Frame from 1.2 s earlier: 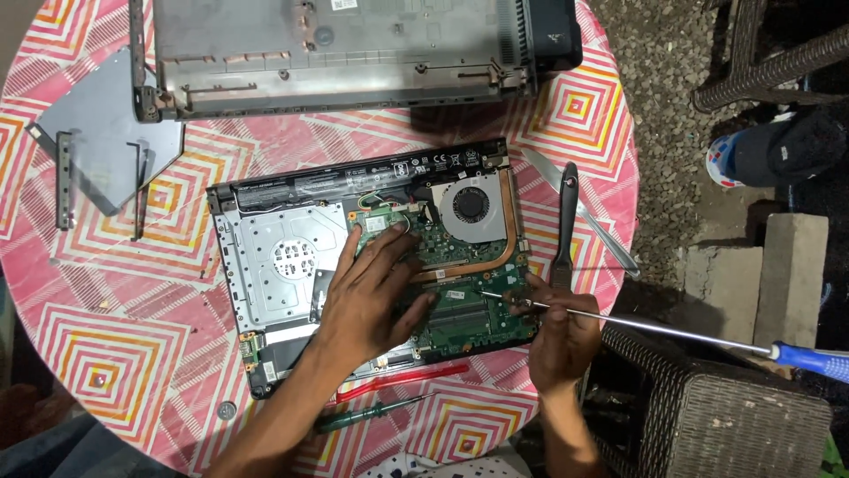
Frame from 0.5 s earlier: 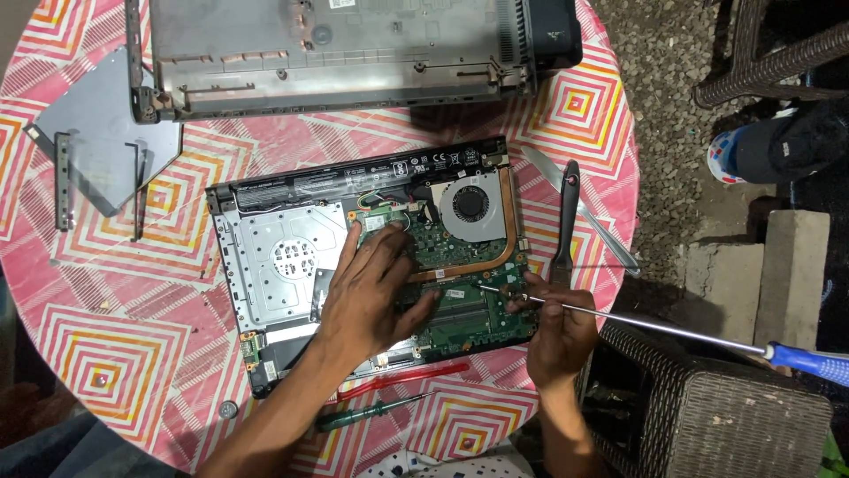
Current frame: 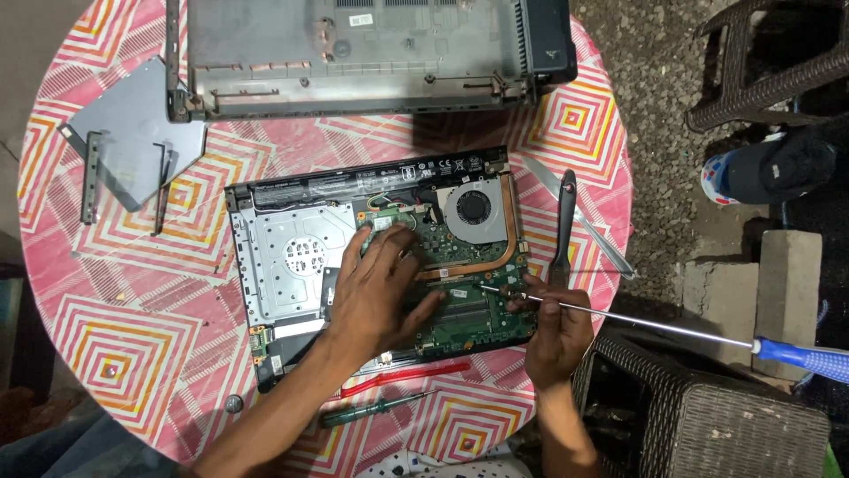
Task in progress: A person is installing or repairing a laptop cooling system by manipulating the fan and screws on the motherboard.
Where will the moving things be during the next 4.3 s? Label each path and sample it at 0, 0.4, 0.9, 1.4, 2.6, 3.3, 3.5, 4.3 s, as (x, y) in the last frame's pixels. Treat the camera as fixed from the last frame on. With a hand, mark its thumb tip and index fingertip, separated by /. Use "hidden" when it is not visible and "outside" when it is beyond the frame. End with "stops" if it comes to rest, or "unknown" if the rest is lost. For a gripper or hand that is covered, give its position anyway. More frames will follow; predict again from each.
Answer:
long blue-handled screwdriver: (674, 329) (680, 329) (653, 326) (652, 329) (655, 323) (675, 329) (676, 328) (273, 286)
left hand: (440, 295)/(421, 267) (486, 258)/(492, 210) (482, 255)/(493, 215) (476, 246)/(487, 209) (468, 235)/(476, 194) (467, 245)/(489, 191) (458, 226)/(482, 199) (300, 336)/(297, 331)
right hand: (557, 304)/(541, 301) (551, 302)/(541, 296) (564, 305)/(551, 307) (565, 309)/(554, 311) (569, 303)/(555, 304) (563, 309)/(551, 309) (569, 312)/(556, 313) (308, 416)/(315, 426)

